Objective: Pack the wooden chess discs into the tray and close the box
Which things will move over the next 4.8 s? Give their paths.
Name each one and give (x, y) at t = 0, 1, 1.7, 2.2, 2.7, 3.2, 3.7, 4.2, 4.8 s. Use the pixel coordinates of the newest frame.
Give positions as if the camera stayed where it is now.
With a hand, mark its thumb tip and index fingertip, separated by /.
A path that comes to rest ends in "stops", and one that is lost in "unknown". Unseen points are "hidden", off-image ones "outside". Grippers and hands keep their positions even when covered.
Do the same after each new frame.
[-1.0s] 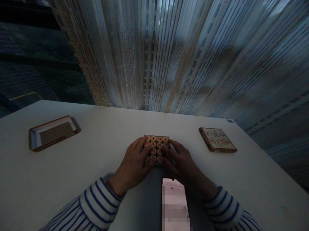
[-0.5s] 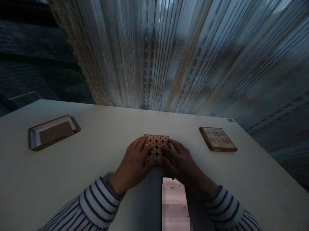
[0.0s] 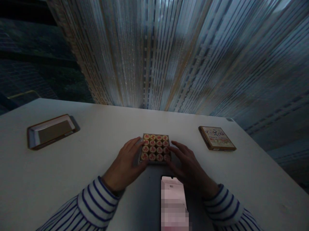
left hand: (146, 158)/(146, 142) (146, 161)/(146, 143) (143, 155)/(144, 143) (141, 153)/(144, 144) (141, 154)/(144, 146) (139, 157)/(142, 152) (141, 157)/(144, 153) (142, 157)/(144, 153) (141, 156)/(143, 151)
right hand: (169, 160)/(167, 148) (164, 159)/(162, 156) (158, 159)/(157, 154) (154, 159)/(155, 155) (154, 158)/(154, 155) (164, 160)/(163, 156) (166, 161)/(165, 155) (169, 159)/(167, 154) (170, 159)/(169, 155)

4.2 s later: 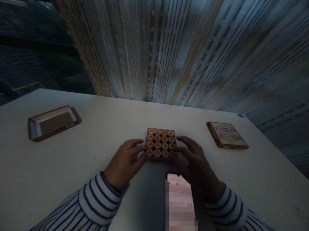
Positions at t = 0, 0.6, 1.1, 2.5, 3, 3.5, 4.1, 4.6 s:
left hand: (146, 153)/(148, 149) (145, 152)/(147, 146) (146, 152)/(147, 145) (146, 157)/(148, 141) (147, 160)/(148, 141) (144, 150)/(142, 140) (134, 158)/(136, 156) (96, 167)/(102, 163)
right hand: (176, 155)/(173, 150) (177, 156)/(176, 152) (177, 156)/(176, 151) (176, 161)/(175, 146) (176, 158)/(177, 146) (182, 150)/(179, 144) (187, 148)/(183, 149) (149, 142)/(147, 145)

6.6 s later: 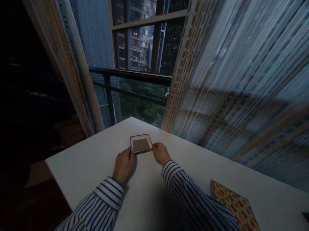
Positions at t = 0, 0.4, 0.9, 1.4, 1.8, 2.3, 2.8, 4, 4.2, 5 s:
printed Chinese chess box lid: (141, 144) (144, 143) (157, 144) (185, 150) (208, 161) (239, 181) (244, 191) (239, 202) (241, 205) (247, 211)
left hand: (134, 151)/(134, 147) (134, 150)/(133, 146) (146, 155)/(143, 148) (173, 163)/(167, 152) (196, 174)/(185, 158) (223, 191)/(213, 174) (227, 199)/(217, 182) (214, 179)/(215, 176) (215, 179)/(216, 177) (223, 189)/(221, 184)
right hand: (154, 147)/(150, 149) (156, 147)/(153, 148) (172, 154)/(170, 151) (207, 171)/(205, 164) (241, 192)/(234, 181) (292, 230)/(267, 207) outside/(271, 214) outside/(288, 229) outside outside/(292, 230)

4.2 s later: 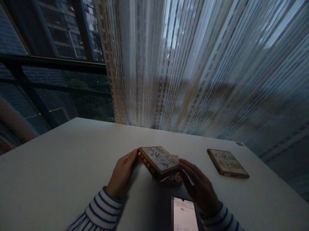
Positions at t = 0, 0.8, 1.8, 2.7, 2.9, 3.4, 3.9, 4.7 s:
printed Chinese chess box lid: (159, 160) (164, 163) (162, 162) (171, 151) (170, 152) (167, 152) (166, 157) (163, 160)
left hand: (138, 149)/(146, 148) (144, 155)/(148, 152) (143, 155)/(144, 154) (153, 164)/(151, 156) (157, 170)/(155, 159) (151, 162)/(149, 154) (146, 159)/(146, 153) (142, 155)/(142, 151)
right hand: (184, 175)/(178, 163) (186, 172)/(182, 161) (185, 167)/(182, 160) (188, 163)/(186, 159) (187, 164)/(186, 160) (180, 168)/(180, 161) (187, 164)/(185, 156) (184, 166)/(180, 160)

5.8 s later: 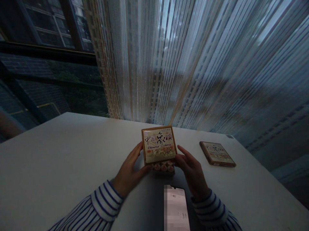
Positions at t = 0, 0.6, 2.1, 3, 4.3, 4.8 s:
printed Chinese chess box lid: (159, 145) (159, 144) (163, 151) (164, 154) (161, 156) (161, 157)
left hand: (150, 164)/(144, 142) (145, 161)/(144, 144) (150, 166)/(150, 150) (154, 166)/(154, 152) (149, 167)/(150, 156) (149, 169)/(151, 158)
right hand: (177, 156)/(176, 147) (172, 164)/(174, 148) (177, 171)/(178, 155) (177, 170)/(177, 157) (174, 172)/(172, 159) (174, 173)/(171, 160)

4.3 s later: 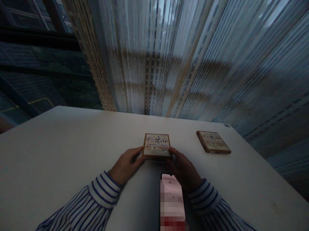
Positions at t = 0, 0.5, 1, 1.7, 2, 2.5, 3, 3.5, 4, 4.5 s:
left hand: (144, 157)/(146, 146) (145, 159)/(147, 148) (145, 159)/(147, 148) (146, 160)/(148, 149) (146, 160)/(148, 150) (147, 160)/(148, 150) (149, 158)/(150, 146) (150, 155)/(149, 143) (154, 150)/(153, 139) (152, 150)/(151, 139)
right hand: (170, 161)/(167, 148) (170, 162)/(167, 150) (170, 162)/(167, 150) (169, 162)/(166, 152) (169, 161)/(166, 153) (169, 160)/(166, 153) (168, 158)/(165, 149) (167, 153)/(165, 145) (163, 145)/(162, 139) (164, 147)/(163, 140)

